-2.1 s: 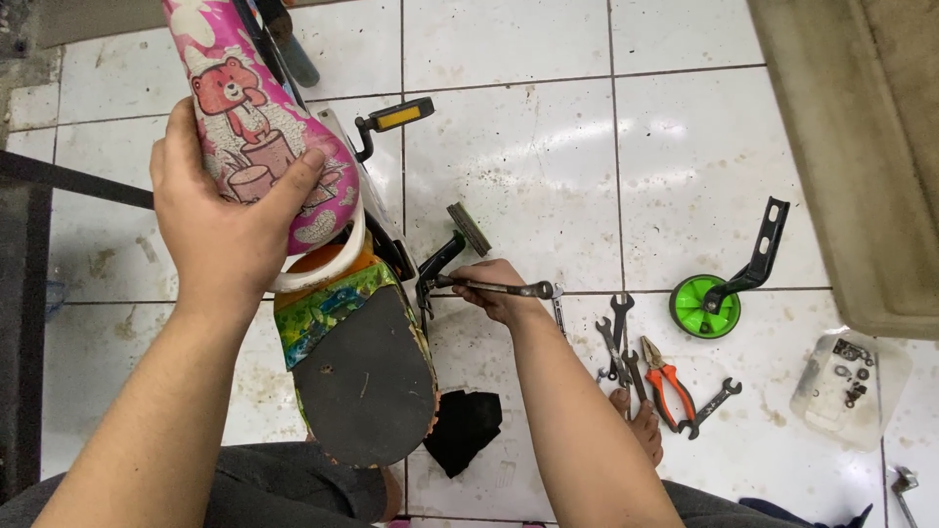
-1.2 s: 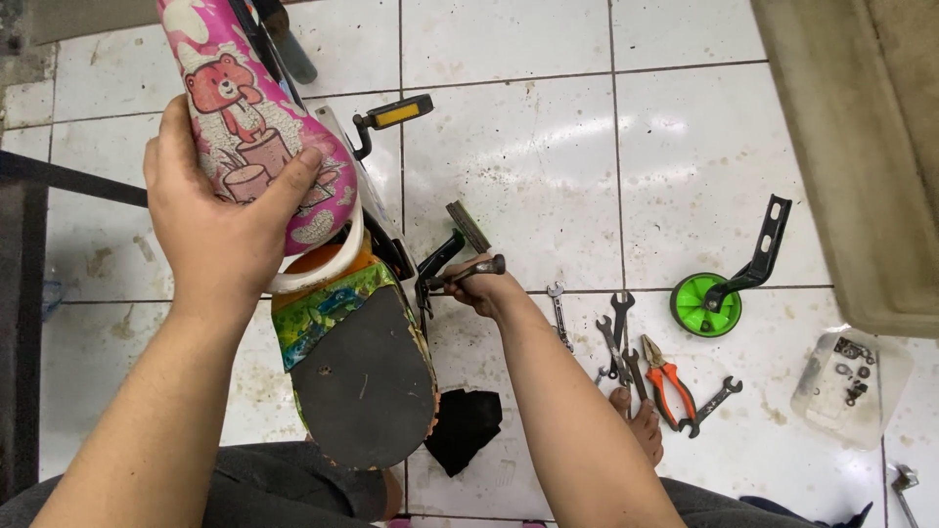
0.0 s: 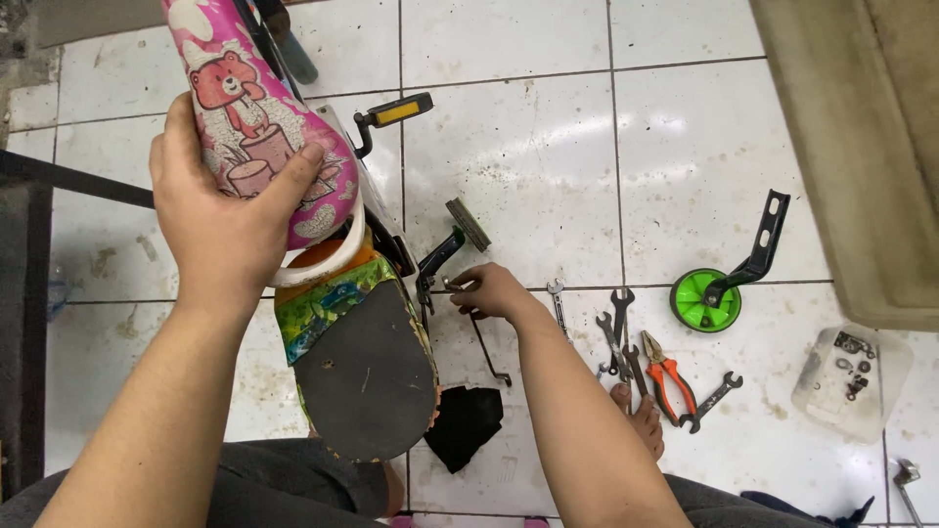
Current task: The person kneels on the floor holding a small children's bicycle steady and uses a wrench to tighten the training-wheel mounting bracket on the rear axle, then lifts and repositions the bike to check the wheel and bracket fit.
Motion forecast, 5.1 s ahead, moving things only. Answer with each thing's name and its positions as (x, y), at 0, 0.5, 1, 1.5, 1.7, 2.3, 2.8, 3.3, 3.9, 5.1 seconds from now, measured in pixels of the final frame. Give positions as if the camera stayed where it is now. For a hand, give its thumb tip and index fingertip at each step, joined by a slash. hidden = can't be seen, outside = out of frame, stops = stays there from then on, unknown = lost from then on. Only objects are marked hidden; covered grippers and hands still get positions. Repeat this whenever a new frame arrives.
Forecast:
long double-ended ring wrench: (480, 337) (489, 304) (469, 285) (442, 264) (461, 307) (485, 335) (493, 312) (486, 323) (469, 320) (487, 316)
right hand: (456, 301)/(454, 291) (442, 274)/(445, 283) (437, 271)/(437, 281) (442, 270)/(437, 281) (431, 280)/(436, 286) (459, 288)/(454, 296) (455, 271)/(449, 286) (452, 279)/(446, 296) (432, 280)/(448, 307) (432, 287)/(430, 278)

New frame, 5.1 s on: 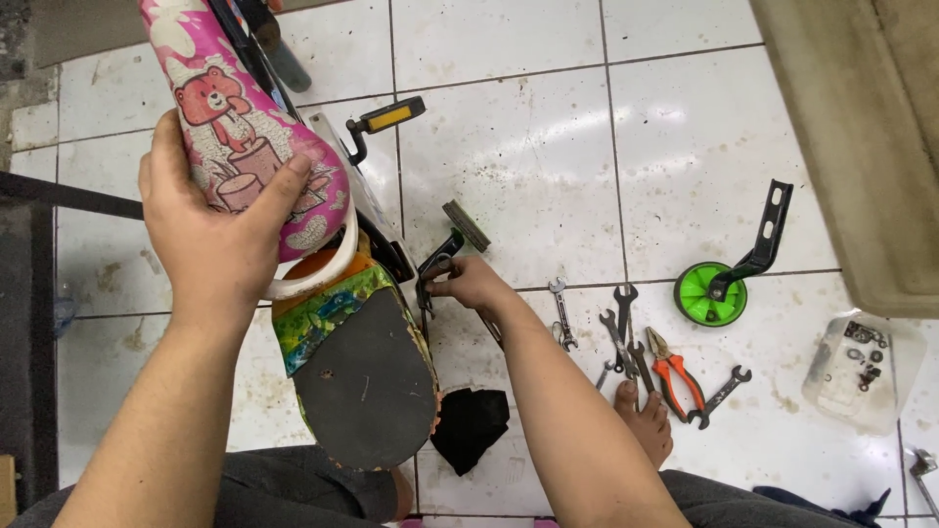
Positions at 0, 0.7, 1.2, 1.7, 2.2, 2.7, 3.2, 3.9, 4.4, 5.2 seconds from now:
right hand: (430, 291)/(428, 283) (432, 271)/(450, 283) (434, 275)/(448, 285) (430, 276)/(430, 281) (433, 292)/(429, 285) (425, 278)/(437, 300) (428, 271)/(444, 296) (437, 274)/(456, 287) (430, 269)/(448, 296) (429, 284)/(439, 293)

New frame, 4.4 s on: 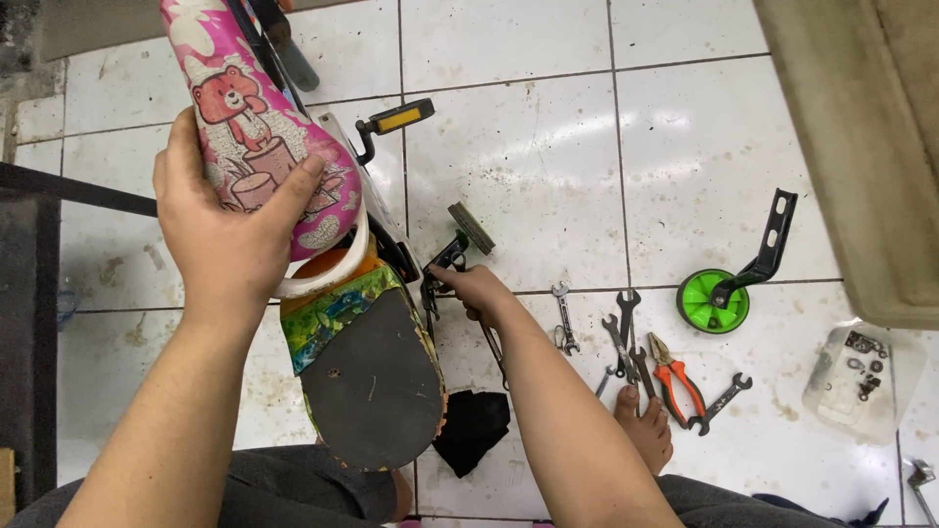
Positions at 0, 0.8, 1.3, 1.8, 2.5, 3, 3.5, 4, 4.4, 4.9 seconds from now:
right hand: (432, 268)/(450, 296) (432, 283)/(441, 293) (433, 278)/(446, 299) (432, 266)/(453, 295) (428, 271)/(441, 300) (435, 291)/(431, 284) (438, 288)/(436, 285) (435, 284)/(447, 294) (435, 272)/(453, 291) (434, 291)/(436, 284)

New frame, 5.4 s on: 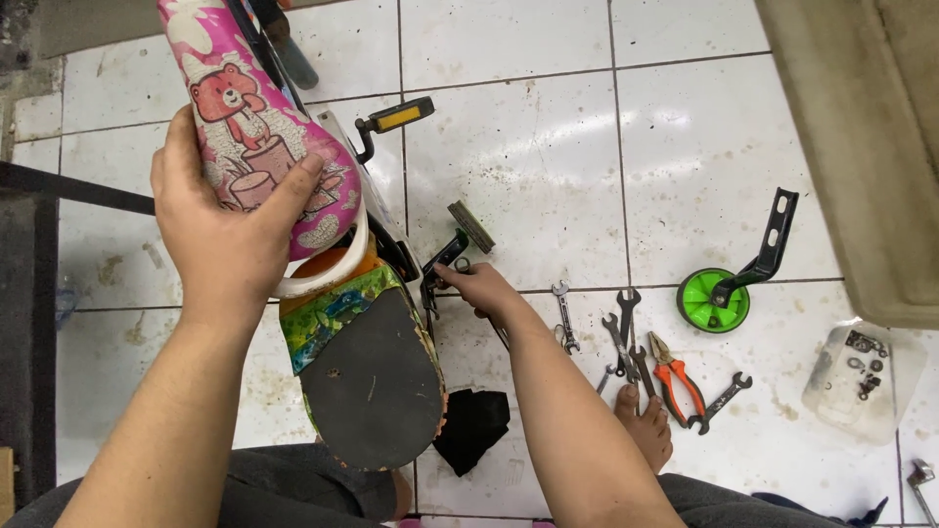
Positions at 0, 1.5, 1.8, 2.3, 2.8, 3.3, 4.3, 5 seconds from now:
long double-ended ring wrench: (491, 321) (486, 239) (482, 238) (521, 232) (557, 273) (612, 282) (608, 302) (606, 286)
green training wheel with black bracket: (459, 241) (458, 239) (460, 243) (491, 247) (526, 210) (627, 209) (632, 220) (661, 223)
small metal axle nut: (442, 283) (555, 336) stops
left hand: (310, 163)/(200, 108) (327, 171)/(206, 101) (329, 180)/(207, 104) (313, 172)/(191, 104) (315, 168)/(196, 99) (310, 166)/(212, 107) (302, 164)/(198, 102) (286, 171)/(197, 115)
right hand: (437, 267)/(447, 296) (458, 255)/(482, 224) (472, 242)/(483, 233) (516, 234)/(520, 228) (560, 221)/(567, 231) (636, 239)/(633, 246) (606, 252)/(629, 232) (642, 233)/(655, 241)

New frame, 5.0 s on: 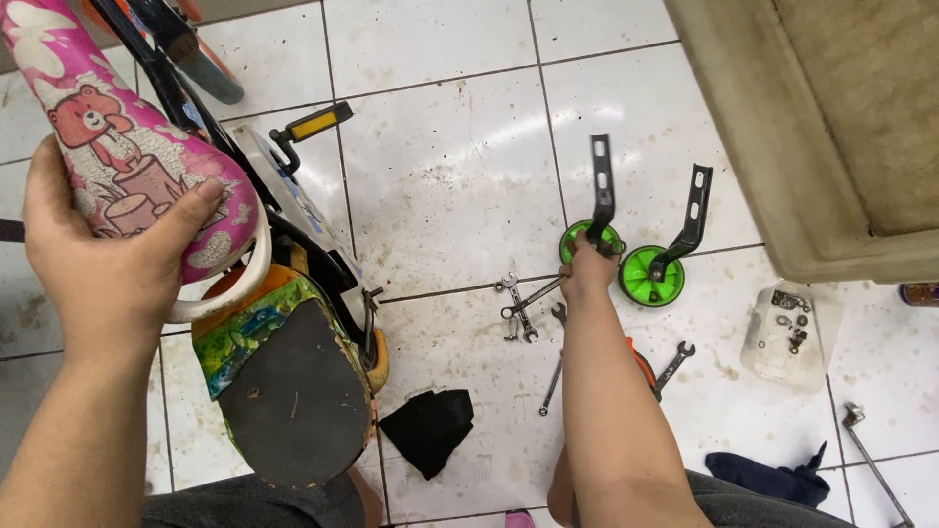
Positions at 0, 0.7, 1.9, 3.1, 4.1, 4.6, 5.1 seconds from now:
children's bicycle with pink saddle: (227, 246) (227, 245) (227, 243) (200, 254) (195, 280) (187, 271) (168, 287)
long double-ended ring wrench: (555, 285) (542, 286) (571, 313) (359, 456) hidden hidden hidden
green training wheel with black bracket: (599, 220) (615, 228) (621, 227) (612, 283) stops
left hand: (195, 187)/(81, 132) (198, 187)/(86, 132) (198, 184)/(92, 132) (198, 192)/(27, 145) (140, 180)/(62, 149) (153, 199)/(90, 165) (177, 231)/(85, 179)
right hand: (583, 230)/(597, 237) (581, 233)/(602, 247) (597, 261)/(603, 270) (370, 322)/(365, 314) (208, 283)/(258, 254) (154, 278)/(220, 280) (128, 311)/(227, 293)

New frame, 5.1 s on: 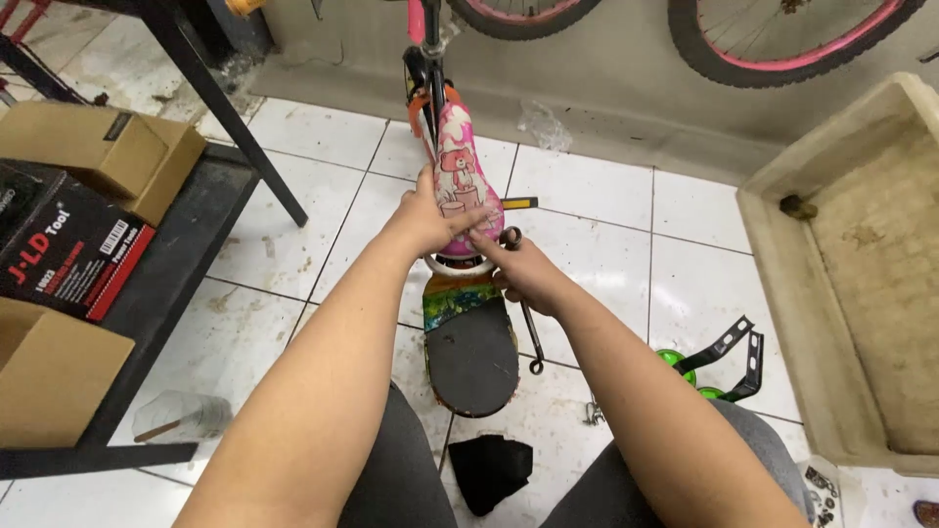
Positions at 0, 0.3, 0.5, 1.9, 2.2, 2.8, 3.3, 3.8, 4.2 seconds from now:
children's bicycle with pink saddle: (459, 235) (471, 230) (476, 228) (476, 230) (473, 236) (480, 229) (474, 231) stops
long double-ended ring wrench: (524, 302) (563, 304) (575, 371) (586, 364) stops
left hand: (491, 208)/(433, 166) (509, 212)/(446, 173) (510, 192)/(437, 181) (515, 201)/(470, 180) stops
right hand: (470, 232)/(483, 253) (537, 241)/(533, 268) (572, 329)/(560, 346) (515, 290)/(520, 311) (504, 306)/(516, 323) (521, 271)/(525, 294) (478, 275)/(497, 282) (494, 281)/(495, 306) (481, 299)/(489, 308)

